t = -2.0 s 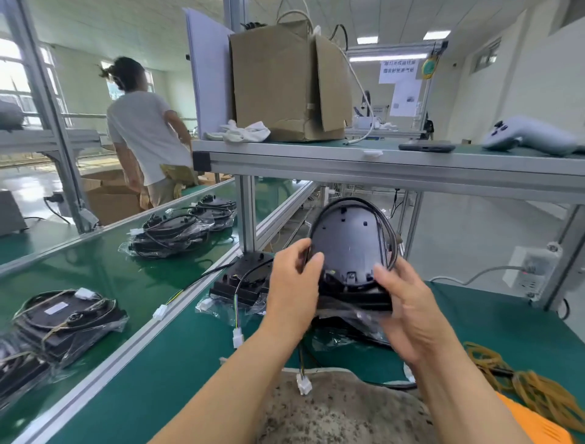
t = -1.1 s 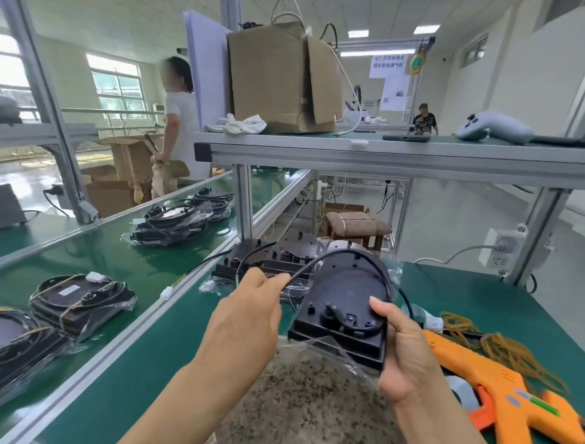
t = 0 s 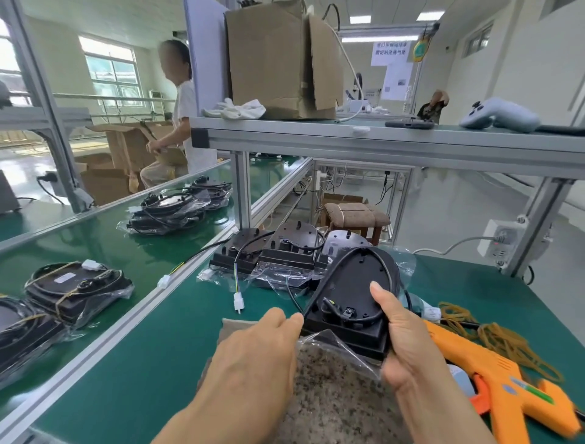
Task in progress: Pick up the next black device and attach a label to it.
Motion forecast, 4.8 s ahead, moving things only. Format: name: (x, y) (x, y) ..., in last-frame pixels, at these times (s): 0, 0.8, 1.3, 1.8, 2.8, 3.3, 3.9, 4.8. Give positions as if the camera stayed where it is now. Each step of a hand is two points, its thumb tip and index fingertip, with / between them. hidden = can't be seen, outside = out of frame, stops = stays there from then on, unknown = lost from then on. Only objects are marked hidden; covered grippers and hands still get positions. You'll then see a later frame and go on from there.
black and red device with cable: (352, 304) (339, 312) (336, 321) (340, 326) (336, 325) (330, 312) (315, 308) (315, 316)
left hand: (292, 337)/(307, 303) (327, 342)/(314, 321) (321, 334)/(316, 329) (321, 342)/(320, 337) (329, 386)/(329, 354) (324, 347)/(333, 351) (312, 320)/(305, 331) (317, 287)/(308, 292)
right hand: (363, 287)/(351, 289) (342, 328)/(346, 318) (320, 355)/(326, 319) (323, 351)/(327, 327) (332, 320)/(336, 317) (312, 320)/(328, 310) (313, 313)/(315, 315) (294, 314)/(308, 303)

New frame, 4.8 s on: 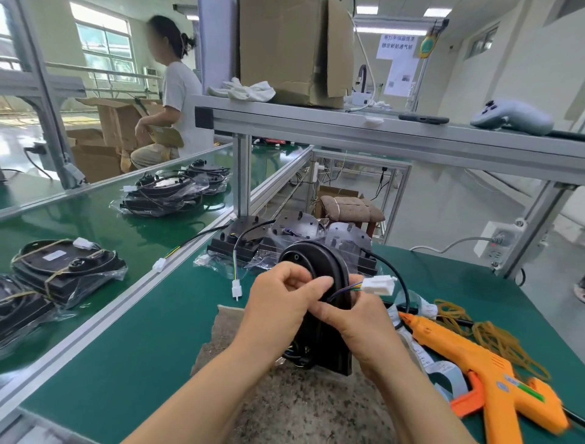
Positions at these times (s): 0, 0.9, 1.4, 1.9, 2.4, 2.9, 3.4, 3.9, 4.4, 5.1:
black and red device with cable: (320, 308) (329, 319) (327, 322) (333, 324) (335, 323) (322, 317) (341, 322) (342, 337) (340, 342) (337, 343)
left hand: (323, 278)/(314, 283) (335, 266)/(335, 269) (341, 276)/(331, 264) (335, 284)/(333, 287) (327, 276)/(333, 261) (331, 270)/(314, 252) (319, 310)/(327, 307) (316, 372)/(318, 351) (311, 375)/(314, 364) (299, 380)/(312, 367)
right hand: (299, 305)/(314, 294) (309, 318)/(329, 281) (322, 300)/(329, 262) (339, 290)/(334, 268) (332, 296)/(338, 269) (329, 303)/(328, 264) (344, 288)/(352, 279) (354, 302)/(356, 304) (352, 302)/(352, 308) (352, 303)/(351, 308)

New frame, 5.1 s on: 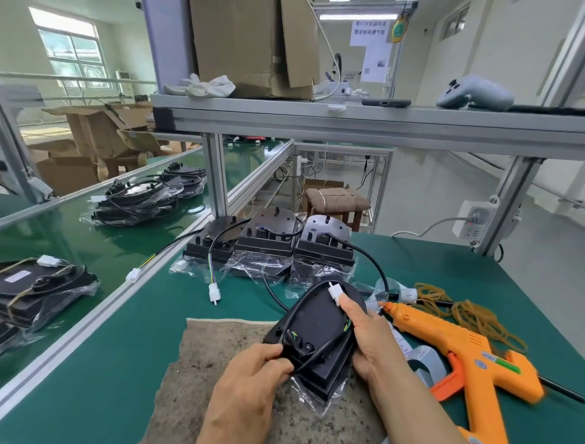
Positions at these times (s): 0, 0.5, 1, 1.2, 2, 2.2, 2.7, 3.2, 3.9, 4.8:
black and red device with cable: (317, 337) (306, 343) (303, 349) (303, 353) stops
light blue label backing strip: (418, 358) (418, 358) (418, 358) (419, 363) (406, 370) (404, 370) (385, 366) (431, 392) stops
small white label: hidden hidden hidden hidden (385, 309) (382, 308) (380, 298) (337, 313) (309, 284) (308, 326)
left hand: (279, 379)/(289, 365) (325, 377)/(325, 378) (324, 414)/(312, 413) (334, 400)/(314, 406) (376, 306)/(378, 300) (386, 308)/(382, 311) (373, 294)/(376, 300) (335, 293)/(350, 265) (304, 283)/(300, 296) (296, 315)/(290, 324)
right hand: (330, 295)/(331, 301) (316, 292)/(311, 302) (328, 290)/(349, 321) (393, 303)/(424, 320) (382, 317)/(389, 286) (378, 316)/(384, 287) (397, 323)/(384, 296) (339, 309)/(331, 284) (329, 295)/(332, 288) (319, 318)/(324, 312)

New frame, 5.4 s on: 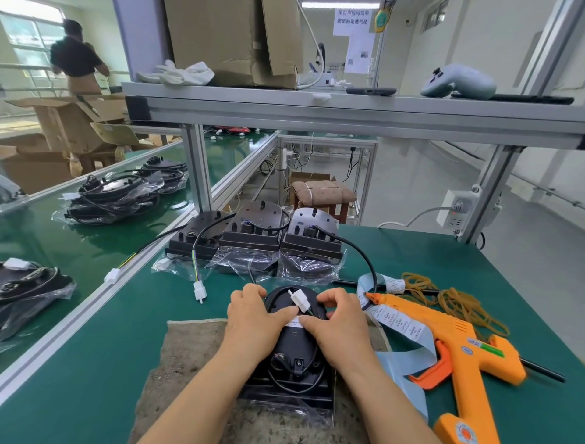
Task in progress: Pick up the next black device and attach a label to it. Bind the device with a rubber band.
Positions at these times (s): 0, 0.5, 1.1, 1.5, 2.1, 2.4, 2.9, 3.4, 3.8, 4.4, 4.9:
black and red device with cable: (292, 350) (291, 348) (344, 341) (405, 332) (416, 323) (384, 318) (347, 332) (349, 336) (351, 340) (339, 345) (344, 343)
small white label: (293, 322) (294, 321) (337, 322) (383, 335) (395, 332) (369, 312) (341, 323) (349, 329) (349, 332) stops
tan rubber band: hidden hidden hidden hidden (392, 242) (316, 255) (260, 261) (318, 289) (329, 294) (324, 281) (371, 285)
left hand: (297, 306)/(265, 291) (293, 312)/(261, 337) (312, 258)/(306, 250) unknown
right hand: (299, 316)/(317, 297) (298, 314)/(330, 284) (331, 311)/(340, 261) (375, 330)/(372, 269) (388, 324)/(389, 267) (366, 310)/(373, 255) (342, 329)/(337, 258) (340, 330)/(341, 264) (355, 336)/(354, 222) (320, 289)/(327, 282) (412, 268)/(390, 248)

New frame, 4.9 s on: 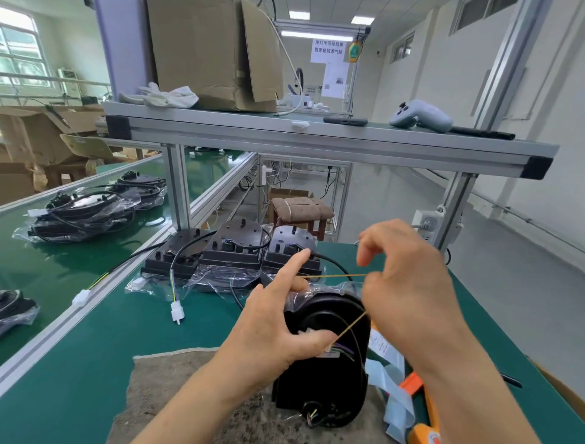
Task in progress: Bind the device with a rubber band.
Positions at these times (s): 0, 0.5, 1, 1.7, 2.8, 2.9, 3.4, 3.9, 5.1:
black and red device with cable: (323, 359) (325, 356) (326, 355) (322, 350) (316, 350) (312, 349) (293, 336) (300, 387) (304, 384)
small white label: (328, 352) (332, 353) (332, 352) (327, 344) (322, 319) (317, 318) hidden hidden hidden
tan rubber band: (347, 302) (361, 342) (353, 342) (346, 338) (319, 301) (310, 300) (289, 383) (299, 420) (323, 418)
left hand: (336, 339)/(311, 248) (334, 353)/(312, 259) (336, 353)/(311, 259) (336, 342)/(307, 254) (295, 346)/(316, 310) (300, 352)/(307, 310) (282, 330)/(276, 316) (291, 342)/(277, 350) (305, 348)/(276, 309)
right hand: (384, 285)/(364, 268) (388, 333)/(368, 324) (375, 332)/(363, 326) (329, 359)/(322, 296) (309, 316)/(278, 314) (308, 311)/(278, 310) (344, 281)/(305, 308) (310, 333)/(316, 340) (390, 293)/(396, 297)

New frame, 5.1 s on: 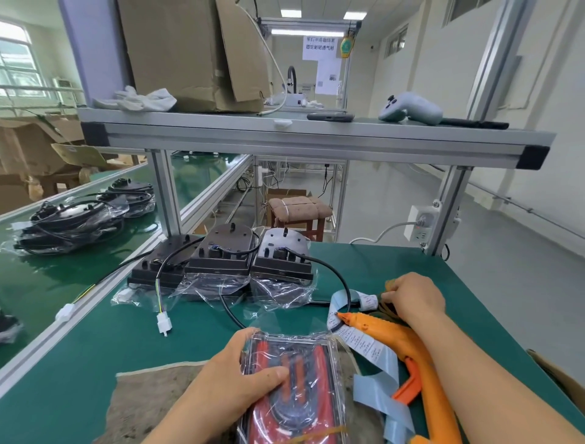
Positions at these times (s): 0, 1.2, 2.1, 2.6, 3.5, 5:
black and red device with cable: (292, 398) (297, 422) (299, 409) (289, 370) (275, 385) (266, 376)
tan rubber band: (313, 435) outside (298, 441) (284, 428) outside (267, 435)
tan rubber band: hidden (289, 316) (293, 343) (288, 329) (280, 359) (281, 355)
left hand: (291, 360)/(262, 318) (282, 309)/(275, 331) (266, 311)/(264, 348) (247, 280)/(261, 309) (274, 332)/(271, 338) (257, 334)/(258, 320)
right hand: (385, 294)/(392, 297) (280, 322)/(281, 328) (334, 329)/(331, 325) (325, 286)/(322, 285) (325, 308)/(317, 311) (313, 368)/(337, 268)

